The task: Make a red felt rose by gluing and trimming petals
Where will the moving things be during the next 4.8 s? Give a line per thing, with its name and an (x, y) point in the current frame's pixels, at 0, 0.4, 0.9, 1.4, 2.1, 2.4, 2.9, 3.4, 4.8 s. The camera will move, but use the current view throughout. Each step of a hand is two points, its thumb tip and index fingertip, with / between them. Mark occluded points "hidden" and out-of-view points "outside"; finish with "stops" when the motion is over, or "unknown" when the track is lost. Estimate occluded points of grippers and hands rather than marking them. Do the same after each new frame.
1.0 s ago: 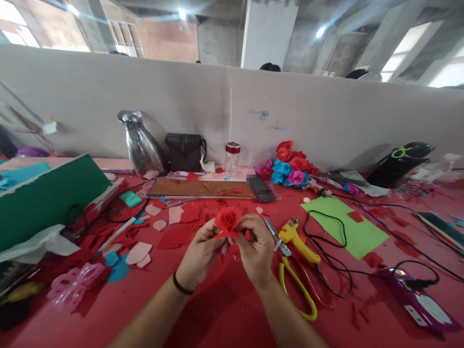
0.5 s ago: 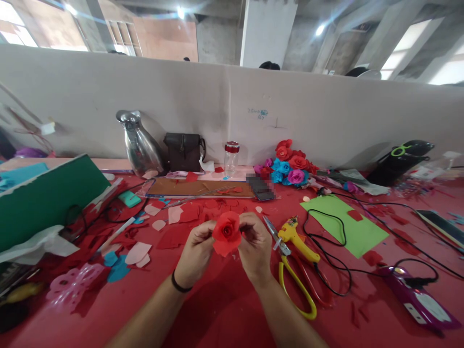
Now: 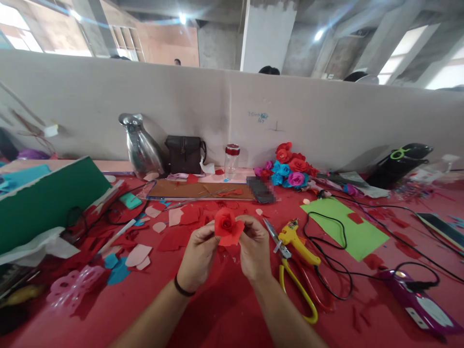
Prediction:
red felt rose: (228, 226) (227, 223) (228, 222) (223, 216) (222, 216) (221, 218) (225, 219) (228, 224) (224, 217)
left hand: (230, 236)/(227, 234) (229, 232)/(226, 229) (230, 234)/(228, 229) (225, 229)/(223, 224) (225, 229)/(220, 225) (225, 230)/(221, 223) (224, 228)/(220, 224) (227, 230)/(224, 226) (225, 229)/(220, 222)
right hand: (230, 228)/(235, 227) (230, 227)/(231, 225) (231, 226)/(234, 224) (224, 228)/(224, 222) (222, 229)/(221, 220) (219, 230)/(218, 222) (239, 218)/(233, 217) (237, 218)/(232, 223) (222, 228)/(221, 222)

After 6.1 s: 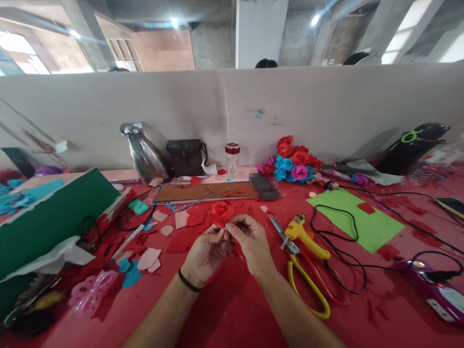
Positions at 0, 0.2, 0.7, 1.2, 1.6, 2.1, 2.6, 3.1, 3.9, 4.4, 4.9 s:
red felt rose: (222, 214) (221, 215) (222, 214) (228, 216) (226, 216) (233, 216) (232, 214) (230, 225) (233, 229) (230, 226) (228, 214)
left hand: (228, 231)/(223, 233) (227, 233)/(222, 234) (226, 232)/(220, 228) (229, 229)/(223, 225) (227, 227)/(224, 221) (231, 228)/(229, 219) (228, 229)/(225, 223) (231, 232)/(231, 232) (234, 237)/(233, 235) (234, 236)/(231, 236) (225, 228)/(220, 224)
right hand: (227, 224)/(229, 225) (228, 224)/(230, 224) (227, 225)/(231, 225) (229, 225)/(228, 227) (223, 233)/(220, 222) (226, 226)/(227, 220) (230, 227)/(230, 225) (246, 217)/(238, 226) (243, 217)/(237, 221) (246, 213)/(240, 215) (306, 230)/(301, 221)

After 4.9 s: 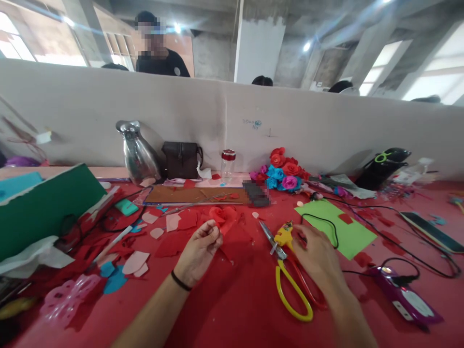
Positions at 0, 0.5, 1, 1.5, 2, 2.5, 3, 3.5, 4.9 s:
red felt rose: (223, 218) (220, 217) (214, 214) (218, 220) (220, 219) (221, 218) (220, 217) (217, 216) (230, 220)
yellow hot glue gun: (288, 241) (288, 240) (273, 216) (252, 238) (253, 234) (252, 237) (254, 236) (253, 238) (288, 240)
left hand: (220, 232)/(214, 228) (219, 229)/(214, 225) (213, 226)/(209, 222) (219, 228)/(215, 227) (220, 229)/(216, 227) (221, 229)/(216, 228) (220, 229)/(215, 228) (217, 227)/(211, 225) (229, 235)/(227, 235)
right hand: (294, 237)/(290, 228) (297, 253)/(293, 238) (266, 226)/(266, 223) (250, 249)/(253, 254) (250, 246)/(254, 253) (246, 247)/(254, 253) (247, 245)/(255, 253) (248, 248)/(254, 253) (231, 231)/(230, 227)

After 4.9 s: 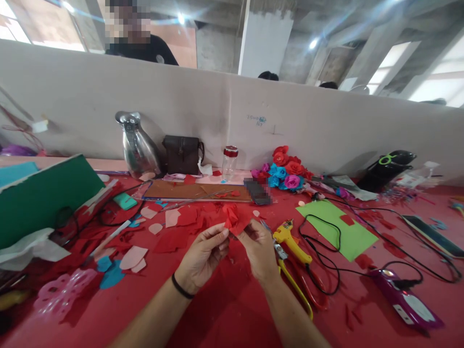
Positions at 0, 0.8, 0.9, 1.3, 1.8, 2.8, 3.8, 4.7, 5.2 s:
red felt rose: (231, 217) (233, 218) (233, 218) (236, 219) (230, 216) (234, 221) (229, 230) (228, 236) (229, 231)
left hand: (231, 234)/(228, 233) (233, 234)/(229, 230) (232, 234)/(229, 229) (233, 234)/(228, 227) (228, 231)/(223, 225) (231, 235)/(224, 228) (229, 234)/(227, 228) stops
right hand: (232, 229)/(231, 225) (236, 227)/(236, 225) (235, 229)/(235, 225) (232, 231)/(235, 223) (241, 227)/(244, 221) (232, 233)/(237, 231) (248, 233)/(240, 232) (255, 219)/(239, 230) (259, 218)/(248, 226)

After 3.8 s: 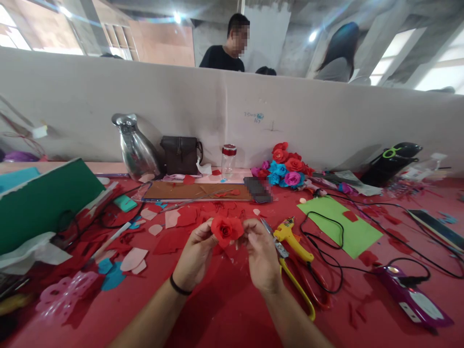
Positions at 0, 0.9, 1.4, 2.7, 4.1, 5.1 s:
red felt rose: (226, 230) (226, 237) (227, 231) (232, 219) (232, 234) (229, 221)
scissors with yellow and red handles: (290, 269) (290, 269) (290, 269) (290, 269) (287, 262) (294, 299)
left hand: (227, 234)/(225, 228) (228, 239)/(226, 228) (229, 238)/(227, 225) (229, 235)/(230, 226) (230, 238)/(229, 238) (226, 236)/(225, 233)
right hand: (246, 233)/(238, 232) (252, 219)/(237, 230) (257, 217)/(246, 226) (229, 229)/(232, 230) (294, 277)/(283, 264) (293, 322)/(287, 281)

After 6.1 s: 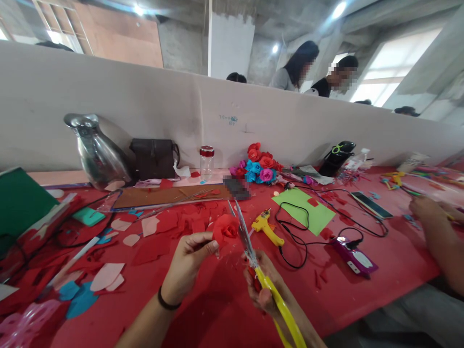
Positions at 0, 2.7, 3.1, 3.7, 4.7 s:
red felt rose: (226, 231) (226, 245) (226, 245) (226, 245) (202, 219)
scissors with yellow and red handles: (260, 276) hidden (275, 283) (277, 284) (257, 257)
left hand: (222, 244)/(221, 248) (218, 239)/(219, 246) (217, 239)/(219, 249) (218, 238)/(219, 247) (202, 227)/(200, 224)

